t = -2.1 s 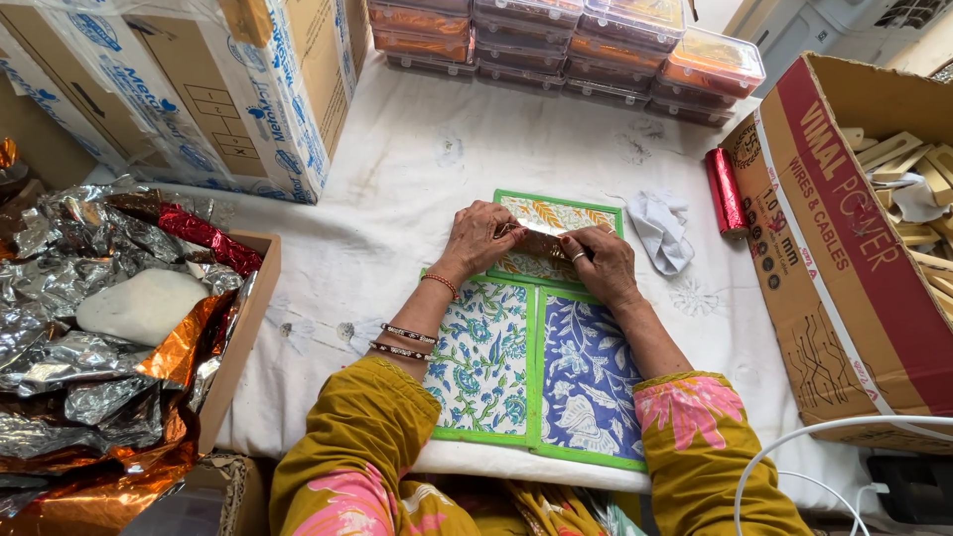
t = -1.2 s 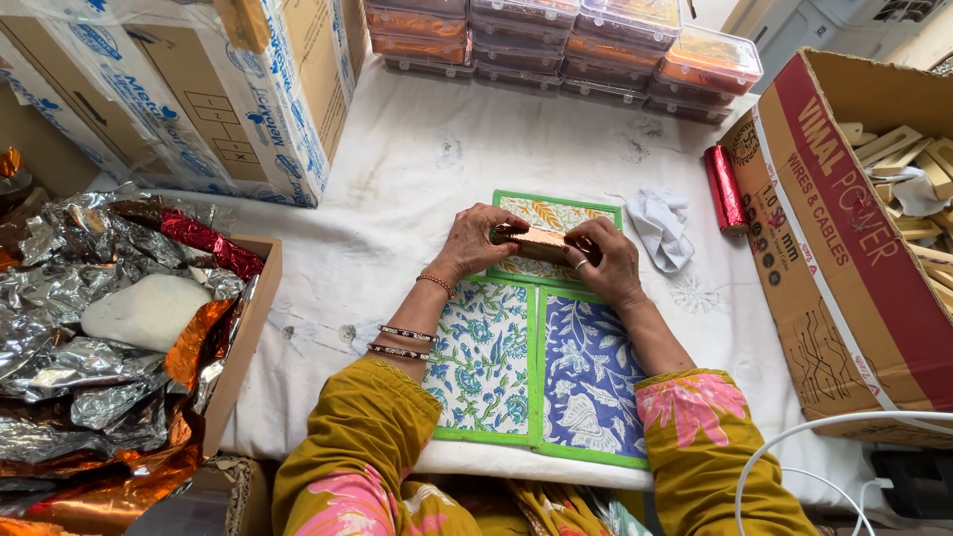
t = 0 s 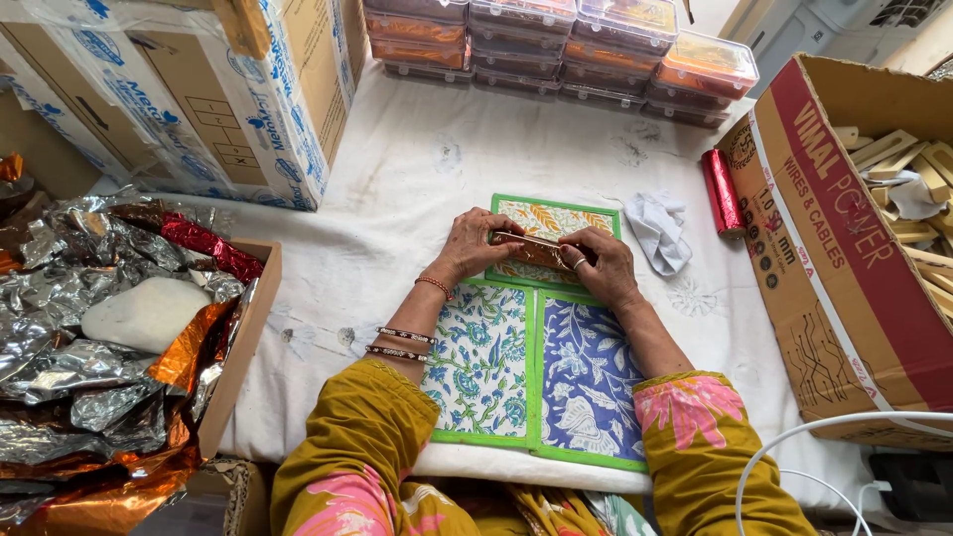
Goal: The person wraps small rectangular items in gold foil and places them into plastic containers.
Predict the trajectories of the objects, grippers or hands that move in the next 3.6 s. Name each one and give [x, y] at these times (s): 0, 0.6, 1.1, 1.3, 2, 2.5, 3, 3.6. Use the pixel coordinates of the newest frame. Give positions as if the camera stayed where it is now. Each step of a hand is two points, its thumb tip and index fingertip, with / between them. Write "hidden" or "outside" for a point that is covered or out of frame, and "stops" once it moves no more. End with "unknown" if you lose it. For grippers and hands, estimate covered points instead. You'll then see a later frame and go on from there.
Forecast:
gold foil-wrapped bar: [539, 250] [544, 250] [541, 247] [543, 243] [539, 237] [535, 232] [547, 214] [697, 213]
left hand: [520, 248]/[517, 235] [523, 260]/[522, 234] [518, 243]/[518, 229] [521, 244]/[523, 226] [515, 242]/[522, 222] [513, 234]/[518, 216] [511, 225]/[514, 206] [514, 243]/[518, 233]
right hand: [563, 249]/[564, 243] [579, 230]/[575, 230] [569, 238]/[569, 239] [571, 234]/[574, 238] [559, 256]/[560, 229] [568, 262]/[550, 224] [584, 244]/[569, 211] [695, 251]/[712, 216]

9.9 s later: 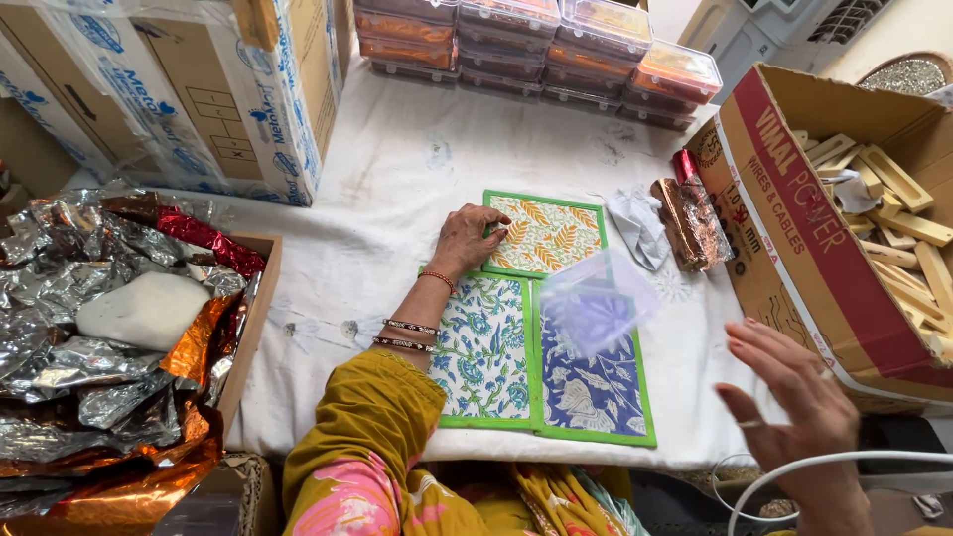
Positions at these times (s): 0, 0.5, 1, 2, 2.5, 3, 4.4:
clear plastic hinged container: [599, 301] [581, 285] [581, 285] [547, 221] [551, 221] [559, 227] [571, 236]
left hand: [505, 233]/[508, 224] [506, 235]/[510, 226] [506, 235]/[509, 227] [529, 267]/[524, 190] [538, 258]/[511, 180] [540, 268]/[527, 186] [547, 272]/[528, 181]
right hand: [722, 391]/[749, 347] outside/[800, 516] [618, 346]/[645, 294] [566, 255]/[582, 215] [577, 246]/[600, 213] [588, 238]/[605, 219] [625, 226]/[627, 209]

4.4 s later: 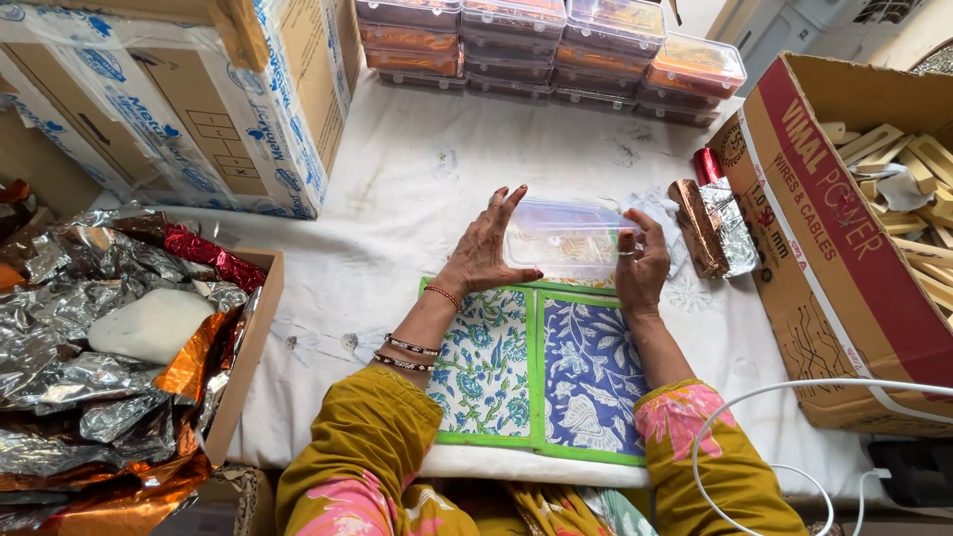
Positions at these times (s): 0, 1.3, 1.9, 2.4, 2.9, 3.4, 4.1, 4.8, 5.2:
gold foil-wrapped bar: [701, 229] [696, 222] [699, 225] [704, 229] [703, 228] [705, 232] [697, 214] [584, 249] [577, 254]
clear plastic hinged container: [567, 243] [531, 258] [526, 258] [527, 258] [529, 258] [527, 258] [530, 267] stops
left hand: [543, 280]/[522, 188] [479, 194]/[464, 175] [473, 194]/[455, 174] [476, 195]/[455, 174] [471, 192]/[452, 171] [473, 193]/[452, 172] [499, 211]/[480, 178] [553, 263]/[555, 186] [551, 265]/[559, 230]
right hand: [622, 231]/[627, 213] [681, 244]/[687, 231] [703, 249]/[710, 242] [723, 250]/[723, 245] [715, 248]/[722, 245] [727, 253]/[725, 254] [719, 238]/[719, 235] [632, 251]/[619, 246] [628, 255]/[613, 251]

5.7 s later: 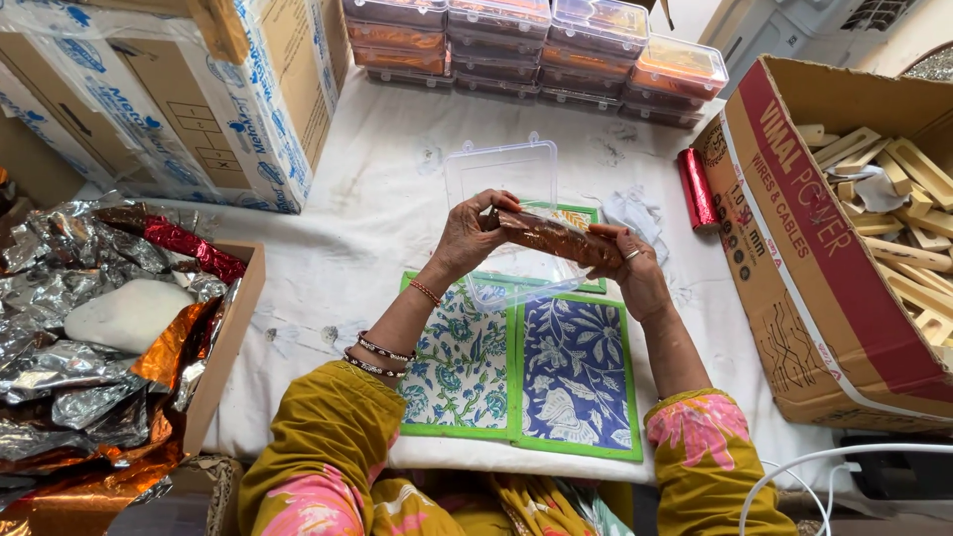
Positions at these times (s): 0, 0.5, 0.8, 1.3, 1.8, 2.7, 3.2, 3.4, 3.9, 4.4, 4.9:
gold foil-wrapped bar: [554, 240] [556, 231] [560, 232] [554, 237] [562, 230] [539, 270] [532, 278] [531, 279] [528, 282] [529, 283] [535, 291]
left hand: [522, 228]/[521, 213] [514, 221]/[508, 212] [525, 239]/[525, 214] [521, 225]/[518, 223] [528, 240]/[520, 212] [478, 207]/[444, 179] [483, 211]/[452, 182] [484, 212]/[454, 183] [484, 211]/[455, 183] [478, 203]/[459, 183] [466, 198]/[461, 186]
right hand: [625, 229]/[592, 228] [598, 258]/[599, 227] [607, 245]/[602, 227] [614, 237]/[601, 227] [605, 247]/[604, 222] [591, 246]/[587, 240] [577, 256]/[574, 253] [573, 258]/[571, 257] [570, 268]/[570, 261] [568, 271]/[571, 257] [650, 229]/[649, 229]

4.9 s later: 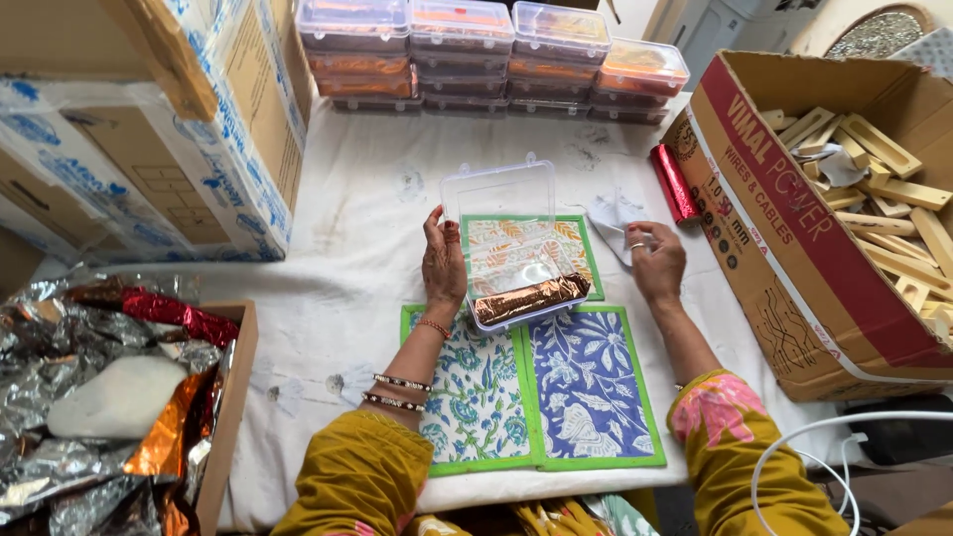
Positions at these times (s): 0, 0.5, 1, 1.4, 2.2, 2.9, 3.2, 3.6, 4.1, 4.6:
red foil-wrapped bar: [673, 185] [667, 182] [670, 180] [669, 185] [655, 220] [662, 211] [608, 227] [567, 271] [570, 273] [563, 258]
left hand: [449, 221]/[442, 208] [454, 222]/[446, 208] [462, 224]/[446, 209] [462, 222]/[446, 208] [452, 223]/[424, 203] [482, 244]/[469, 205] [513, 258]/[488, 205] [531, 288]/[524, 221] [533, 278]/[535, 251] [523, 259]/[520, 237]
right hand: [633, 227]/[631, 227] [674, 214]/[684, 196] [666, 215]/[688, 198] [666, 217]/[683, 198] [655, 254]/[674, 235] [692, 241]/[692, 229] [662, 252]/[646, 235] [623, 271]/[607, 258] [620, 264]/[600, 257] [622, 282]/[604, 244]

